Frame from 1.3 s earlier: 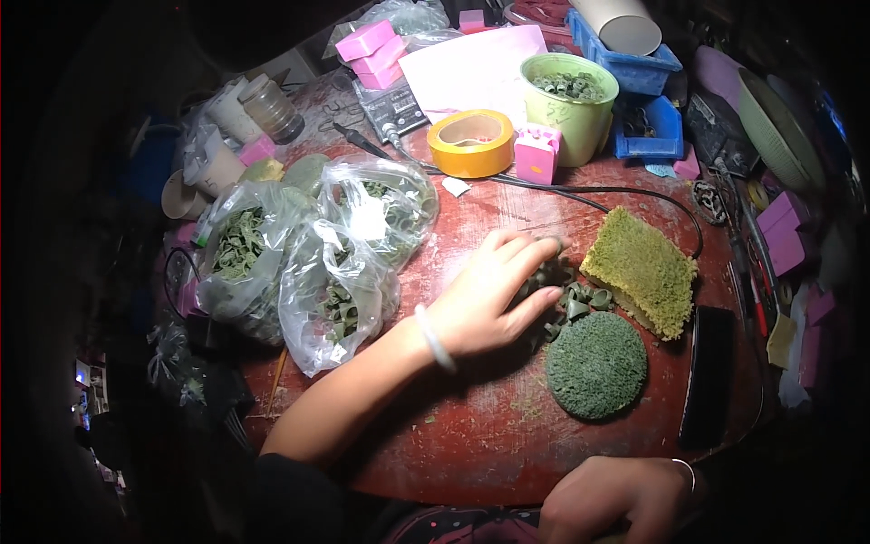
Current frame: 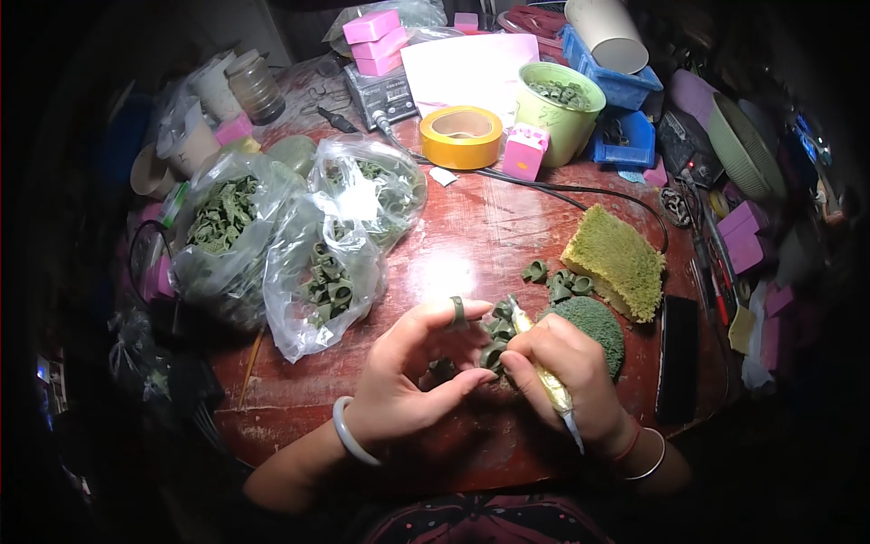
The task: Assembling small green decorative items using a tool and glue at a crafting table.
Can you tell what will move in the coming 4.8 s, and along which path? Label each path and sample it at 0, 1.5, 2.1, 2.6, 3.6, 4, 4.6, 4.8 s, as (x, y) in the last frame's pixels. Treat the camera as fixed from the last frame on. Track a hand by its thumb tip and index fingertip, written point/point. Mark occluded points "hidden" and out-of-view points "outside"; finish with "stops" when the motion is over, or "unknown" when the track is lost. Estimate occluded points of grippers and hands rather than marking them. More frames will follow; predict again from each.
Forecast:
yellow-wrapped carving tool: (551, 382) (527, 389) (562, 392) (563, 403) (587, 379) (588, 360) (591, 338) (595, 346)
green signet-shaped wax ring: (458, 313) (454, 308) (437, 293) (438, 294) (436, 290) (440, 292) (436, 303) (448, 320)
small green wax ring: (495, 358) (487, 361) (472, 341) (473, 341) (475, 336) (477, 345) (471, 333) (476, 352)
left hand: (479, 376)/(476, 302) (480, 389)/(477, 298) (454, 343)/(455, 284) (458, 347)/(455, 284) (460, 355)/(457, 280) (466, 366)/(458, 282) (458, 349)/(455, 296) (455, 342)/(466, 320)
right hand: (510, 360)/(516, 356) (509, 387)/(498, 364) (511, 380)/(508, 355) (516, 379)/(513, 355) (534, 376)/(531, 343) (538, 364)/(527, 342) (565, 343)/(538, 343) (567, 342)/(543, 336)

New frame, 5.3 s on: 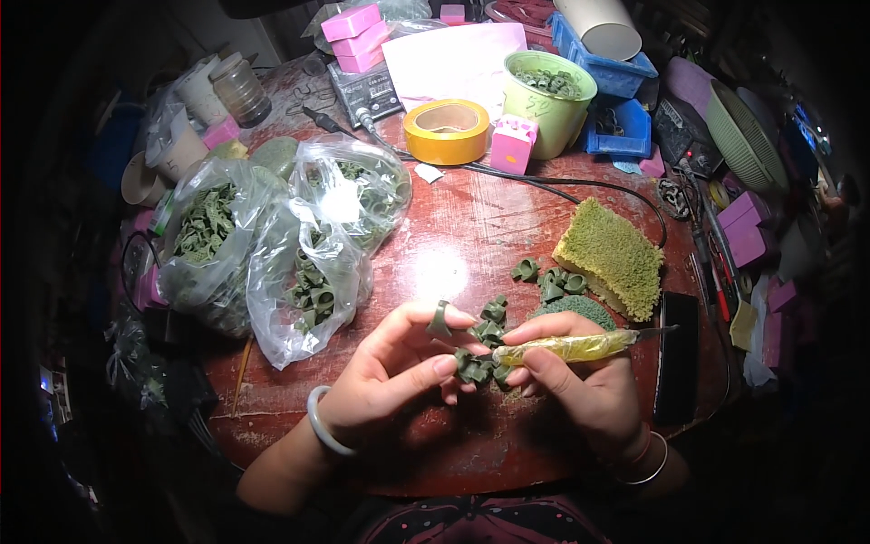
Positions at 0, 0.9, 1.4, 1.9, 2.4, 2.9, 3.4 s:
yellow-wrapped carving tool: (568, 350) (580, 375) (588, 371) (527, 387) (551, 375) (538, 405) (526, 382)
green signet-shaped wax ring: (439, 321) (439, 314) (429, 307) (445, 321) (452, 339) (430, 322) (429, 321)
small green wax ring: (468, 364) (468, 360) (466, 350) (473, 370) (478, 365) (458, 340) (449, 358)
left hand: (449, 364)/(459, 317) (447, 361)/(460, 309) (450, 368)/(449, 295) (462, 390)/(464, 309) (460, 384)/(474, 341) (439, 350)/(450, 317) (416, 322)/(418, 364)
right hand: (530, 361)/(512, 340) (517, 398)/(508, 379) (530, 377)/(526, 354) (489, 397)/(486, 370) (507, 386)/(508, 369) (492, 401)/(495, 359) (522, 362)/(507, 344)

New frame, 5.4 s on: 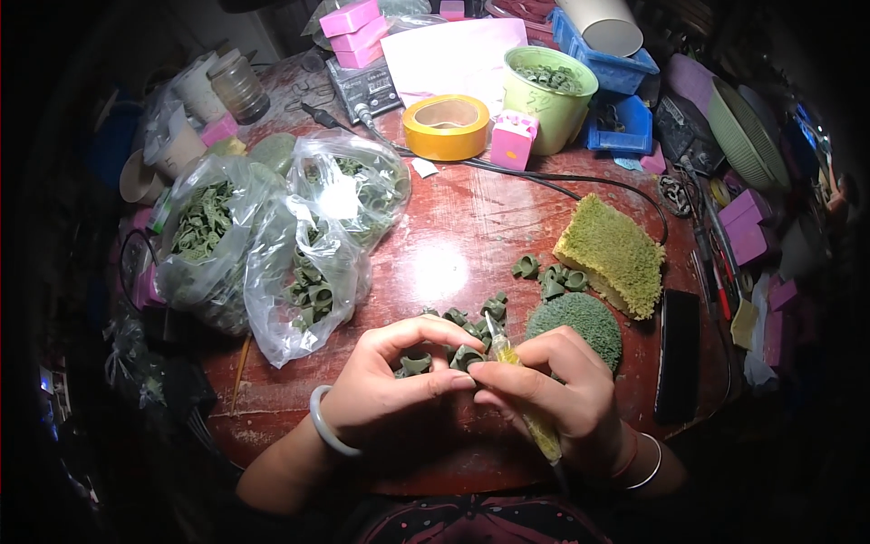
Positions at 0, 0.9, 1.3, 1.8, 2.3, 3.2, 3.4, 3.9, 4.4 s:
yellow-wrapped carving tool: (526, 398) (546, 421) (542, 418) (546, 434) (578, 404) (577, 370) (592, 341) (590, 342) (585, 365)
small green wax ring: (466, 360) (449, 364) (451, 362) (449, 359) (456, 348) (470, 369) (467, 361) (453, 340) (454, 359)
left hand: (463, 380)/(476, 343) (418, 351)/(472, 345) (424, 352)/(467, 341) (422, 354)/(465, 340) (451, 373)/(466, 329) (461, 387)/(481, 349) (457, 383)/(477, 344) (455, 367)/(456, 325) (461, 380)/(475, 338)
right hand: (499, 398)/(488, 364) (494, 388)/(497, 359) (488, 401)/(491, 370) (485, 406)/(488, 377) (512, 413)/(521, 366) (523, 367)/(515, 359) (571, 326)/(542, 338) (565, 334)/(538, 343) (547, 372)/(528, 353)

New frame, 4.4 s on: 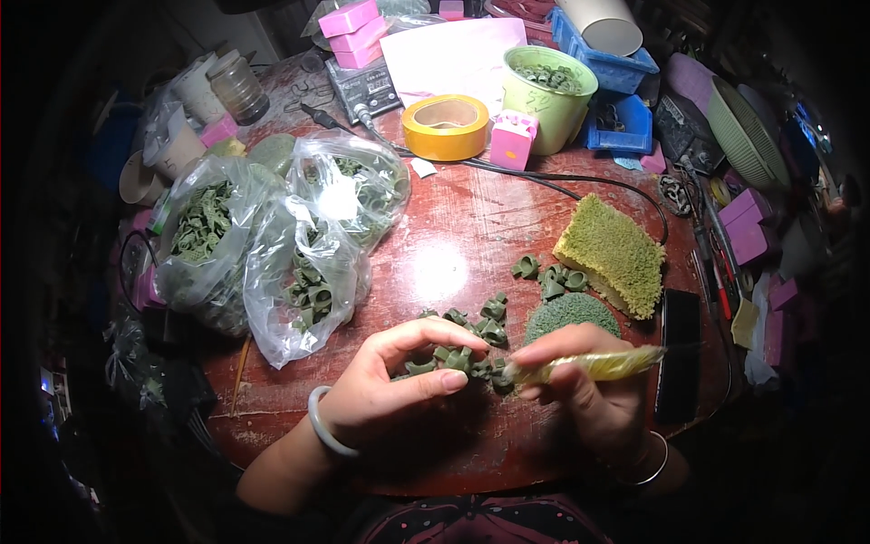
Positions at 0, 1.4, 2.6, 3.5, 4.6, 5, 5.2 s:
yellow-wrapped carving tool: (587, 366) (569, 397) (574, 403) (577, 389) (503, 399) (521, 415) (512, 414)
small green wax ring: (455, 359) (464, 362) (479, 375) (479, 375) hidden hidden hidden
left hand: (462, 380)/(477, 339) (448, 363)/(458, 347) (462, 384)/(474, 366) (461, 385)/(467, 375) (445, 351)/(449, 358) (470, 392)/(484, 359) (469, 406)/(488, 369)
right hand: (548, 373)/(530, 353) (508, 404)/(506, 373) (508, 413)/(509, 375) (528, 394)/(517, 367) (503, 413)/(481, 388) (501, 415)/(490, 393) (497, 417)/(489, 393)

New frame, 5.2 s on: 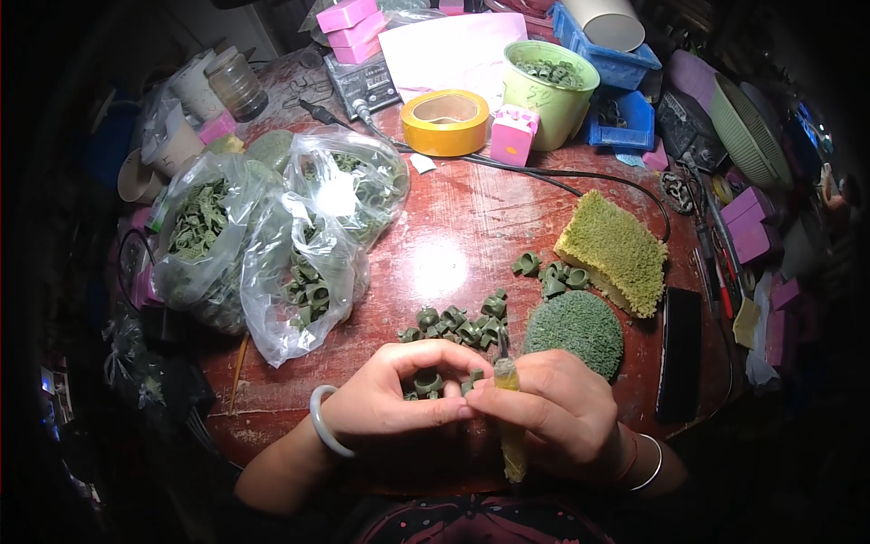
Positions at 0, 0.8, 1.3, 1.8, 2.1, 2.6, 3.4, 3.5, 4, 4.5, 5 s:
yellow-wrapped carving tool: (510, 415) (573, 402) (572, 384) (581, 388) (572, 394) (574, 396) (574, 406) (575, 403) (580, 390) (580, 395) (568, 393)
small green wax ring: (472, 382) (469, 367) (471, 372) (464, 360) (463, 364) (459, 362) (457, 360) (456, 360) (464, 369) stops
left hand: (466, 407)/(486, 369) (464, 391)/(477, 349) (466, 396)/(479, 354) (461, 380)/(472, 341) (459, 380)/(467, 345) (455, 379)/(464, 346) (450, 376)/(467, 342) (450, 377)/(466, 343) (459, 389)/(471, 354) (459, 391)/(468, 354) (469, 393)/(472, 351)
right hand: (494, 418)/(486, 394) (521, 421)/(508, 362) (514, 394)/(510, 370) (527, 393)/(514, 357) (509, 402)/(504, 364) (515, 404)/(511, 365) (508, 399)/(510, 361) (509, 397)/(515, 357) (517, 404)/(514, 364) (515, 404)/(514, 365) (505, 398)/(506, 367)

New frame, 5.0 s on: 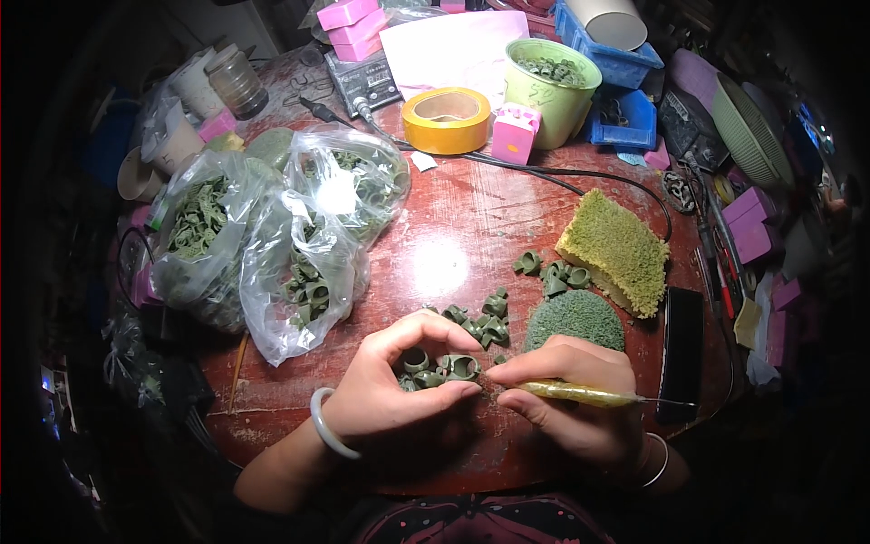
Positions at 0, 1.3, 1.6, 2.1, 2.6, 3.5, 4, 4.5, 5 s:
yellow-wrapped carving tool: (571, 393) (531, 406) (572, 412) (569, 412) (597, 359) (584, 391) (576, 415) (590, 381) (570, 430)
left hand: (470, 392)/(474, 350) (472, 408)/(486, 374) (455, 378)/(474, 358) (449, 373)/(474, 365) (446, 374)/(465, 335) (458, 384)/(451, 345) (460, 385)/(456, 346) (459, 384)/(480, 347) (464, 388)/(484, 353)
right hand: (507, 398)/(508, 366) (497, 399)/(489, 377) (504, 436)/(503, 364) (496, 416)/(502, 393) (554, 363)/(546, 341) (514, 377)/(523, 352) (503, 398)/(508, 378) (524, 392)/(523, 364) (503, 413)/(495, 393)

